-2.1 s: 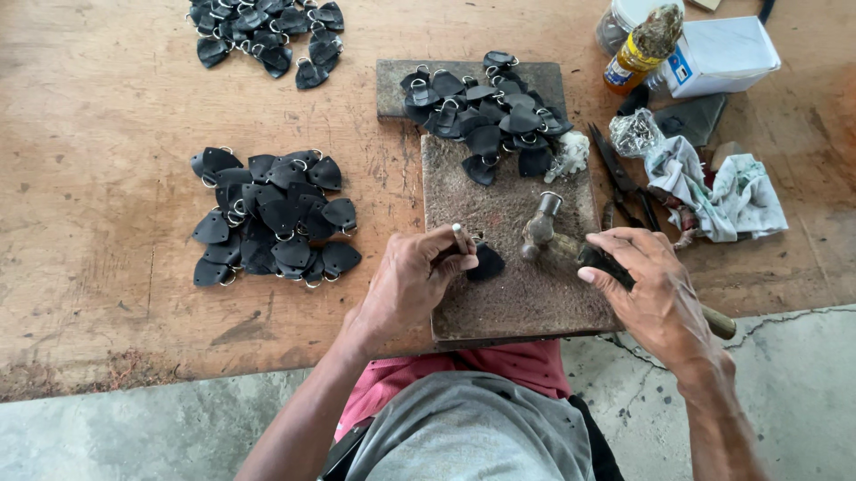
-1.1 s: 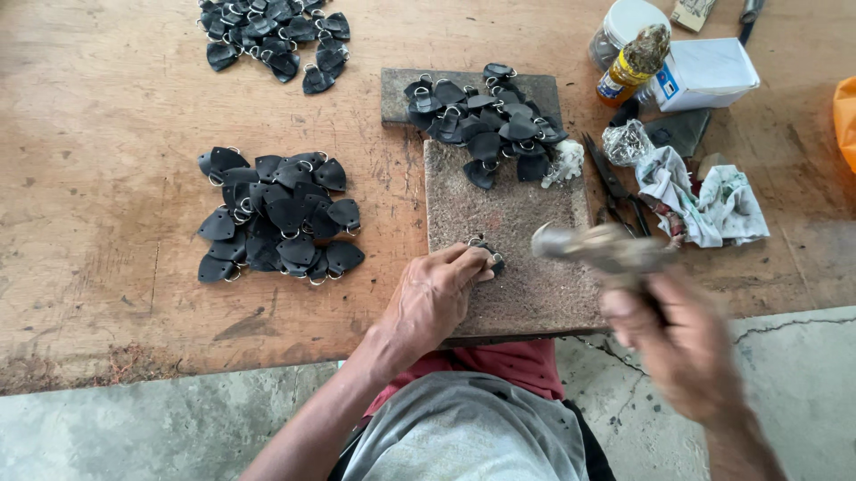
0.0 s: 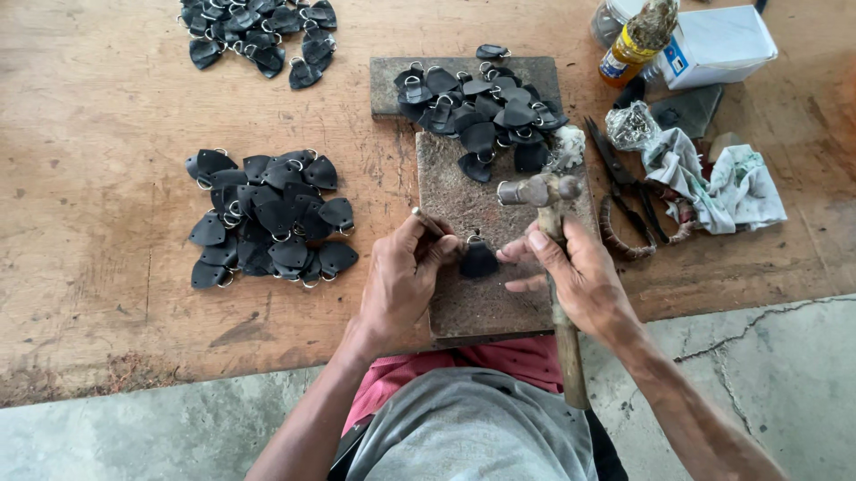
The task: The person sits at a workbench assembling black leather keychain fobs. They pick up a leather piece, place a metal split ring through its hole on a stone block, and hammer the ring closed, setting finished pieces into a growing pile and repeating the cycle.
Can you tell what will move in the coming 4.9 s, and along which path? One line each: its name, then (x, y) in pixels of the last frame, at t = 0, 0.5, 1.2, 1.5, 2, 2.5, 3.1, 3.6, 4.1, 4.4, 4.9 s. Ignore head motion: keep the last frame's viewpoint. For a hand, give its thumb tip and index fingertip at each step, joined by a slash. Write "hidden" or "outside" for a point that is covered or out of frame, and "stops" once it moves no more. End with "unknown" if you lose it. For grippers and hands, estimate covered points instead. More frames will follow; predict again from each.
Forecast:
ball-peen hammer with wooden handle: (558, 267) (632, 305) (629, 298) (637, 294) (769, 321) (615, 228) (602, 218) stops
slim metal punch: (431, 224) (474, 234) (491, 246) (505, 244) (517, 248) (446, 226) (440, 301) (429, 270) (439, 236) (470, 218) (474, 222)
left hand: (451, 236)/(446, 231) (490, 247)/(483, 243) (479, 256)/(488, 254) (480, 257)/(495, 250) (486, 264)/(501, 251) (469, 240)/(457, 244) (456, 323)/(453, 317) (448, 287)/(449, 284) (466, 259)/(462, 244) (488, 244)/(474, 236) (490, 248)/(474, 240)
right hand: (541, 232)/(529, 240) (620, 289)/(595, 280) (617, 294)/(597, 278) (621, 290)/(599, 272) (745, 285)/(742, 281) (553, 228)/(554, 182) (499, 251)/(487, 224) (537, 260)/(503, 229) (506, 305)/(507, 272) (502, 319)/(493, 282) (501, 318)/(492, 286)

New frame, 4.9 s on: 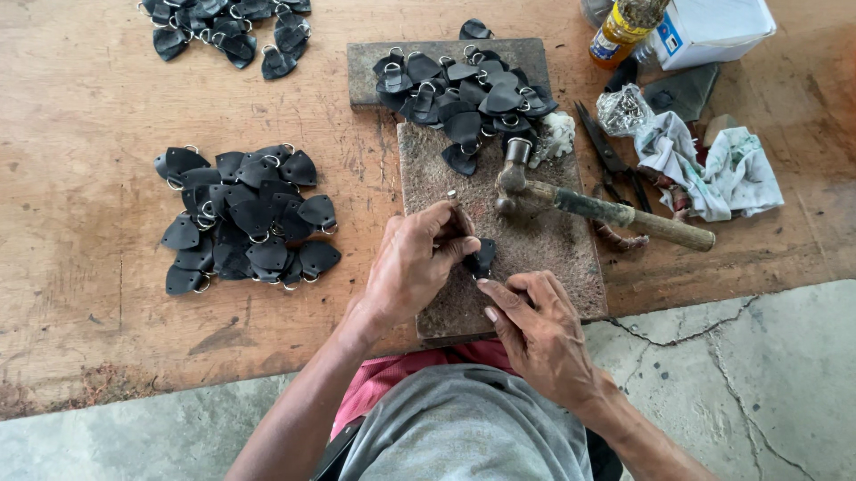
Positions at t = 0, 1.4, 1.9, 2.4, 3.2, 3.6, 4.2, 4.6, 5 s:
ball-peen hammer with wooden handle: (593, 208) (626, 164) (654, 232) (557, 301) (551, 282) (547, 283) outside outside (620, 261)
slim metal punch: (460, 215) (487, 231) (493, 241) (489, 260) (473, 240) (480, 247) (497, 249) stops
black leather fob with metal ring: (480, 258) (484, 280) stops
left hand: (477, 242)/(461, 234) (484, 251)/(478, 247) (490, 260)/(485, 253) (476, 288)/(483, 271) (482, 268)/(473, 260) (476, 271)/(473, 263) (481, 267)/(487, 254) stops
right hand: (490, 313)/(481, 281) (635, 202)/(614, 210) (638, 274)/(626, 275) (507, 338)/(540, 317) (501, 328)/(535, 308) (506, 329)/(534, 309) outside outside (610, 292)/(609, 281)

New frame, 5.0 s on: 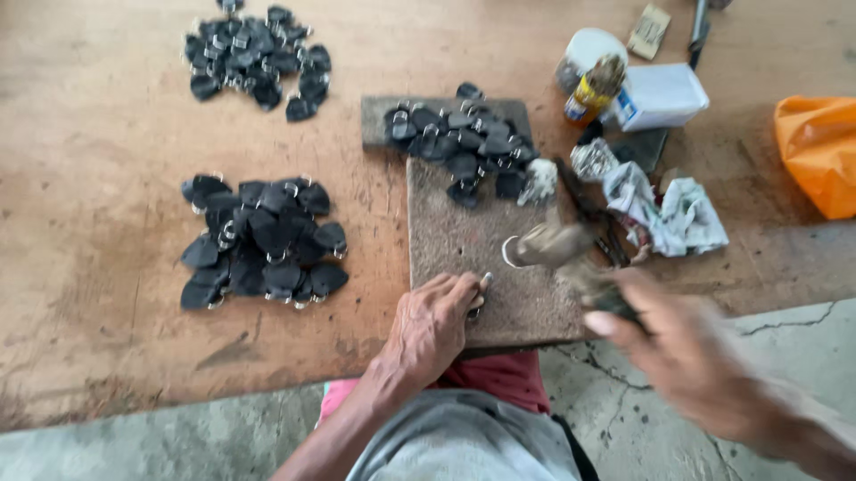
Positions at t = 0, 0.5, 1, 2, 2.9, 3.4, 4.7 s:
ball-peen hammer with wooden handle: (595, 287) (573, 296) (575, 278) (564, 279) stops
slim metal punch: (484, 283) (482, 283) (460, 271) (416, 249) (353, 231) (401, 144) (441, 141)
black leather fob with metal ring: (475, 311) (475, 311) (444, 271) (457, 296) (357, 267) (362, 279) (362, 279)
bunch of black leather fobs with rings: (464, 144) (464, 144) (464, 144) (464, 144) (464, 144) (463, 156) (478, 170)
left hand: (469, 300)/(477, 289) (472, 296)/(477, 285) (409, 262)/(423, 259) (434, 266)/(424, 264) (376, 268)/(351, 224) (375, 164)/(383, 134) (432, 187)/(430, 167)
right hand: (589, 318)/(587, 309) (574, 333)/(588, 324) (550, 285)/(549, 247) (456, 325)/(465, 284) (541, 266)/(544, 242) (443, 96)/(463, 65) (467, 203)/(447, 157)

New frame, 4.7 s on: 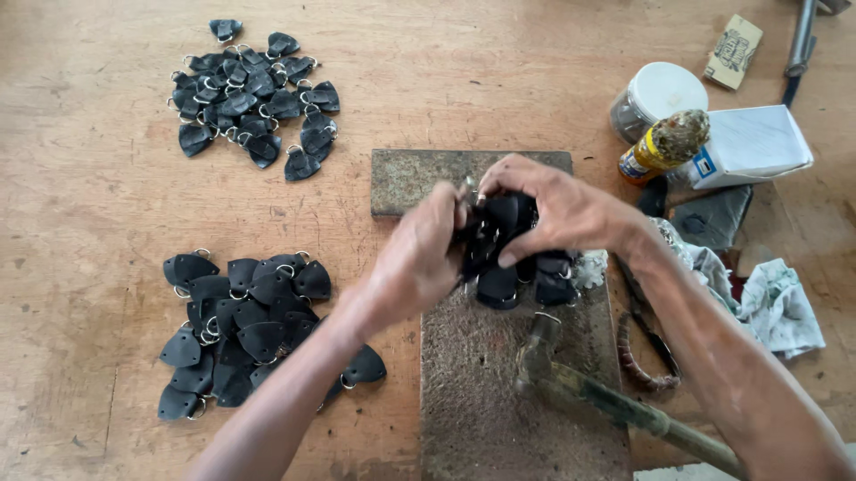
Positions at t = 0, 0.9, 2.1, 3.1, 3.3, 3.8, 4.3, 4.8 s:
slim metal punch: (467, 191) (426, 249) (467, 157) (426, 231) (439, 236) (424, 262) (435, 403) (424, 373)
black leather fob with metal ring: hidden hidden hidden (470, 211) (469, 207) (515, 201) (567, 407) (506, 410)
bunch of black leather fobs with rings: (511, 244) (511, 257) (507, 259) (514, 277) stops
left hand: (454, 242)/(452, 224) (430, 269)/(422, 265) (462, 231)/(459, 181) (459, 267)/(428, 250) (463, 285)/(447, 232) (462, 319)/(428, 266) (466, 447)/(429, 367) (456, 441)/(418, 353)
right hand: (495, 270)/(474, 207) (532, 194)/(552, 190) (504, 178)/(508, 167) (492, 207)/(494, 197) (471, 215)/(481, 189) (532, 203)/(522, 192) (573, 398)/(573, 381) (514, 390)/(503, 374)

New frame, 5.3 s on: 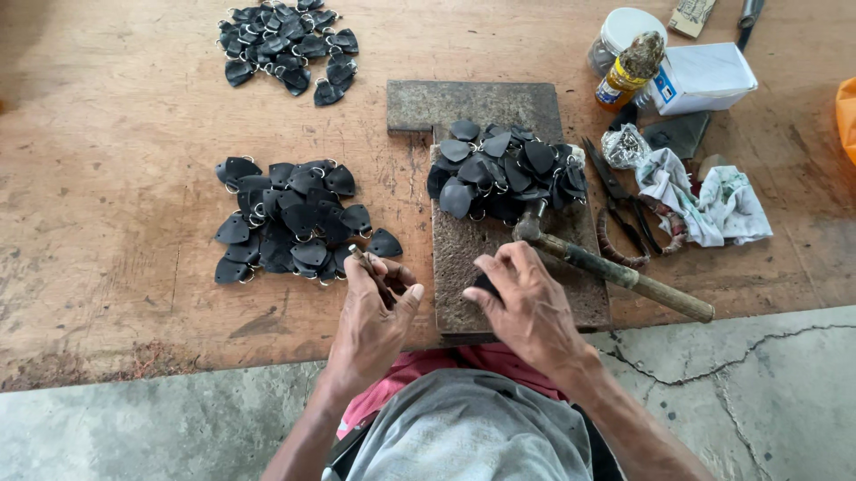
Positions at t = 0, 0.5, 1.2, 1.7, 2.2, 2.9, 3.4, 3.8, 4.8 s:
ball-peen hammer with wooden handle: (599, 267) (599, 267) (599, 267) (601, 268) (602, 264) (763, 266) (605, 272) (620, 276) (650, 280)
slim metal punch: (372, 274) (394, 264) (457, 255) (464, 264) (475, 272) (495, 278) (460, 249) (489, 251) (506, 264)
left hand: (415, 286)/(386, 274) (413, 275)/(408, 267) (469, 277)/(462, 267) (474, 284)/(468, 278) (466, 288)/(472, 281) (481, 287)/(486, 281) (479, 271)/(462, 269) (504, 269)/(496, 265) (504, 275)/(498, 276)
right hand: (461, 300)/(473, 257) (486, 309)/(473, 257) (561, 275)/(564, 229) (557, 276)/(571, 233) (576, 271)/(587, 275) (754, 318)/(724, 300) (587, 296)/(589, 283) (600, 293)/(609, 270) (638, 305)/(627, 283)

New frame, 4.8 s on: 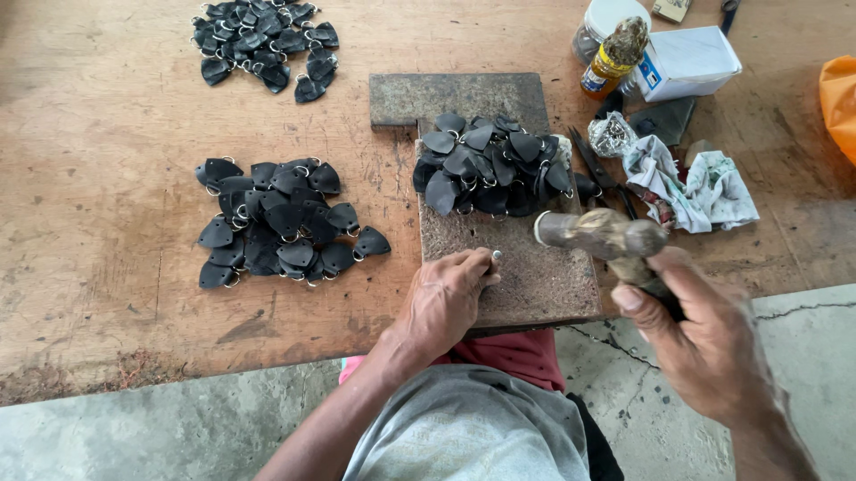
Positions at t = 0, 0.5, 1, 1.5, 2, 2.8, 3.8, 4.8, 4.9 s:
ball-peen hammer with wooden handle: (637, 271) (737, 264) (618, 252) (599, 247) stops
slim metal punch: (495, 259) (507, 264) (434, 245) (458, 253) (395, 241) (390, 262) (462, 235) (473, 250) (474, 252)
black leather fob with metal ring: hidden hidden (458, 287) (462, 285) (462, 285) (491, 270) (481, 273) (481, 280) (481, 280)
left hand: (492, 270)/(487, 271) (489, 277)/(497, 267) (458, 260)/(444, 255) (471, 267)/(462, 262) (411, 247)/(407, 246) (400, 271)/(396, 274) (476, 262)/(466, 251) (486, 269)/(473, 262) (488, 268)/(475, 262)
right hand: (626, 296)/(615, 275) (687, 301)/(664, 315) (567, 254)/(544, 211) (553, 279)/(519, 270) (550, 316)/(532, 324) (507, 292)/(499, 249) (495, 315)/(485, 292) (493, 325)/(485, 301) (494, 329)/(484, 305)

